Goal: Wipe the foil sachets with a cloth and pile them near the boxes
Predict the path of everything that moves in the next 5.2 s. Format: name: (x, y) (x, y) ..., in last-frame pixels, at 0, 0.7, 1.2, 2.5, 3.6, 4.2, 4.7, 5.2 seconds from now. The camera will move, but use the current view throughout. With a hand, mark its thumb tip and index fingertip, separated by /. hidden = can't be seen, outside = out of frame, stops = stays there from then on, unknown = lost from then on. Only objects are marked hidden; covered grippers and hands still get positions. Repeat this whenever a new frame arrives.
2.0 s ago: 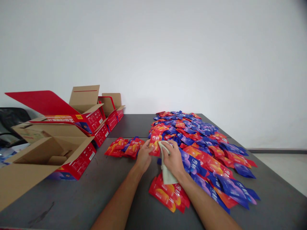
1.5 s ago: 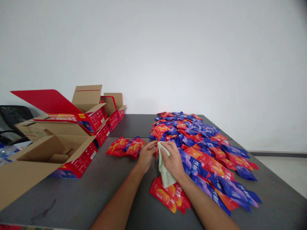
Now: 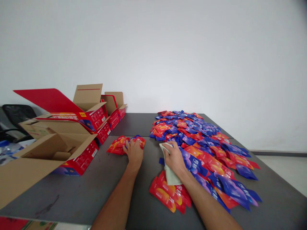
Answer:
pale green cloth: (170, 171) (172, 169) (168, 170) (172, 169) (164, 173) (166, 171) (164, 168) (161, 164)
red foil sachet: hidden hidden hidden hidden (155, 143) (157, 147) (155, 144) (156, 149)
left hand: (139, 147)/(139, 141) (158, 154)/(157, 148) (142, 153)/(141, 148) (158, 162)/(163, 156) (156, 154)/(155, 135) (158, 156)/(159, 138) (154, 151)/(153, 136) (159, 150)/(159, 139)
right hand: (166, 149)/(161, 145) (169, 147)/(166, 142) (162, 150)/(159, 145) (166, 149)/(162, 145) (160, 154)/(152, 147) (163, 152)/(156, 145) (162, 149)/(157, 143) (163, 148)/(160, 140)

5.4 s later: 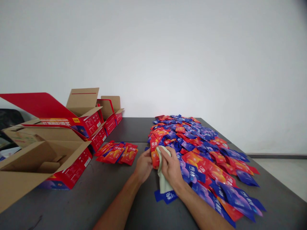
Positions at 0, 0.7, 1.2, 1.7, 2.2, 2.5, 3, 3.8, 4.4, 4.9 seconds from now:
pale green cloth: (163, 175) (169, 173) (166, 179) (166, 188) (168, 185) (169, 184) (165, 188) (166, 175) (164, 190) (165, 183)
red foil sachet: (155, 154) (161, 159) (158, 157) (143, 156) (129, 155) stops
red foil sachet: hidden (151, 163) (151, 163) (151, 163) (151, 163) (158, 163) (158, 153) (159, 160) (153, 153) (154, 155)
left hand: (156, 161)/(159, 148) (159, 170)/(162, 147) (157, 168)/(161, 146) unknown
right hand: (163, 156)/(158, 148) (168, 152)/(163, 144) (164, 158)/(158, 149) (160, 164)/(151, 157) (164, 160)/(157, 153) (164, 158)/(158, 151) (158, 162)/(151, 156) (166, 154)/(161, 146) (158, 164)/(149, 157) (162, 158)/(155, 151)

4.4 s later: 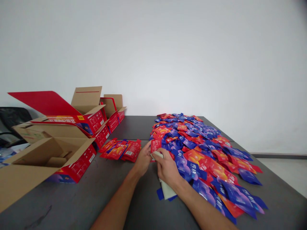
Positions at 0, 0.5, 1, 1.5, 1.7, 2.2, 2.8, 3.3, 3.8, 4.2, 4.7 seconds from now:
pale green cloth: (166, 185) (167, 179) (163, 175) (164, 180) (166, 181) (167, 185) (169, 184) (170, 181) (170, 180) (171, 180) (167, 182)
red foil sachet: (155, 149) (158, 151) (153, 148) (157, 151) (158, 153) (160, 152) (137, 144) (142, 150) stops
blue foil sachet: (154, 147) (154, 147) (154, 147) (154, 147) (154, 147) (154, 147) (154, 147) (154, 148) (156, 155) (159, 155) (154, 150)
left hand: (157, 156)/(157, 140) (154, 157)/(156, 141) (154, 153)/(150, 138) (155, 158)/(159, 142) (156, 162)/(158, 141) (155, 160)/(157, 141) (139, 147)/(140, 139) (158, 157)/(161, 153) (160, 155)/(153, 151) (159, 162)/(158, 155) (151, 148)/(152, 142)
right hand: (159, 161)/(151, 154) (163, 155)/(157, 149) (162, 154)/(159, 149) (159, 157)/(153, 151) (161, 156)/(155, 150) (160, 159)/(152, 154) (163, 158)/(157, 154) (166, 154)/(161, 151) (167, 154)/(162, 149) (167, 155)/(161, 149) (160, 158)/(153, 153)

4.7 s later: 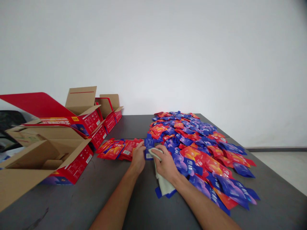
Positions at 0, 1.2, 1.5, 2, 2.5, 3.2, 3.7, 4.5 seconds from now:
pale green cloth: (163, 179) (164, 171) (164, 183) (161, 174) (162, 176) (166, 184) (172, 166) (172, 166)
blue foil sachet: (149, 148) (155, 154) (152, 143) (151, 145) (154, 146) (153, 146) (138, 140) (122, 152)
left hand: (147, 147)/(149, 140) (154, 161)/(158, 142) (151, 154)/(149, 137) (151, 151)/(148, 140) (151, 144)/(154, 141) (152, 145)/(153, 140) (143, 144)/(139, 137) (121, 151)/(113, 145)
right hand: (156, 156)/(150, 151) (163, 150)/(157, 143) (156, 157)/(149, 152) (158, 151)/(154, 146) (158, 153)/(153, 147) (158, 158)/(151, 154) (148, 159)/(146, 155) (124, 164)/(134, 144)

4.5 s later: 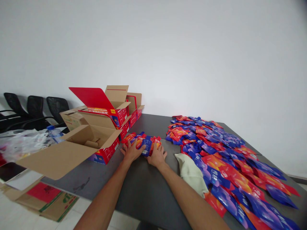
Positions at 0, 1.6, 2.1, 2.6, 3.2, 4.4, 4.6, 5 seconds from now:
pale green cloth: (191, 174) (191, 174) (191, 174) (191, 174) (188, 181) (193, 177) (193, 177) (189, 174)
blue foil sachet: (182, 192) (182, 192) (182, 192) (182, 192) (182, 192) (181, 170) (180, 169) (177, 161)
small bunch of red and blue sachets: (142, 144) (145, 128) (146, 127) stops
left hand: (144, 145)/(136, 139) (144, 139)/(143, 132) (143, 135)/(142, 133) (159, 142)/(158, 136) (177, 151)/(178, 152) (180, 163)/(176, 157) (177, 169)/(176, 160) (176, 155)/(173, 148)

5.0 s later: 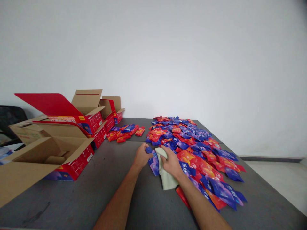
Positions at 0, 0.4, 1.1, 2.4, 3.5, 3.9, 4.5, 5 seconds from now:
pale green cloth: (166, 172) (161, 172) (163, 172) (166, 168) (162, 168) (163, 175) (163, 178) (165, 173)
blue foil sachet: (153, 162) (152, 159) (157, 145) (160, 155) (157, 148) (155, 146) (156, 149) (158, 157)
left hand: (152, 155)/(149, 149) (155, 148)/(154, 149) (158, 155)/(158, 142) (159, 162)/(163, 147) (157, 153)/(156, 144) (151, 145)/(157, 145) (155, 146)/(159, 143) (159, 150)/(163, 147)
right hand: (162, 156)/(160, 147) (159, 156)/(159, 148) (162, 155)/(157, 148) (168, 151)/(164, 143) (162, 151)/(162, 143) (159, 155)/(155, 149) (160, 157)/(154, 151) (165, 153)/(161, 146)

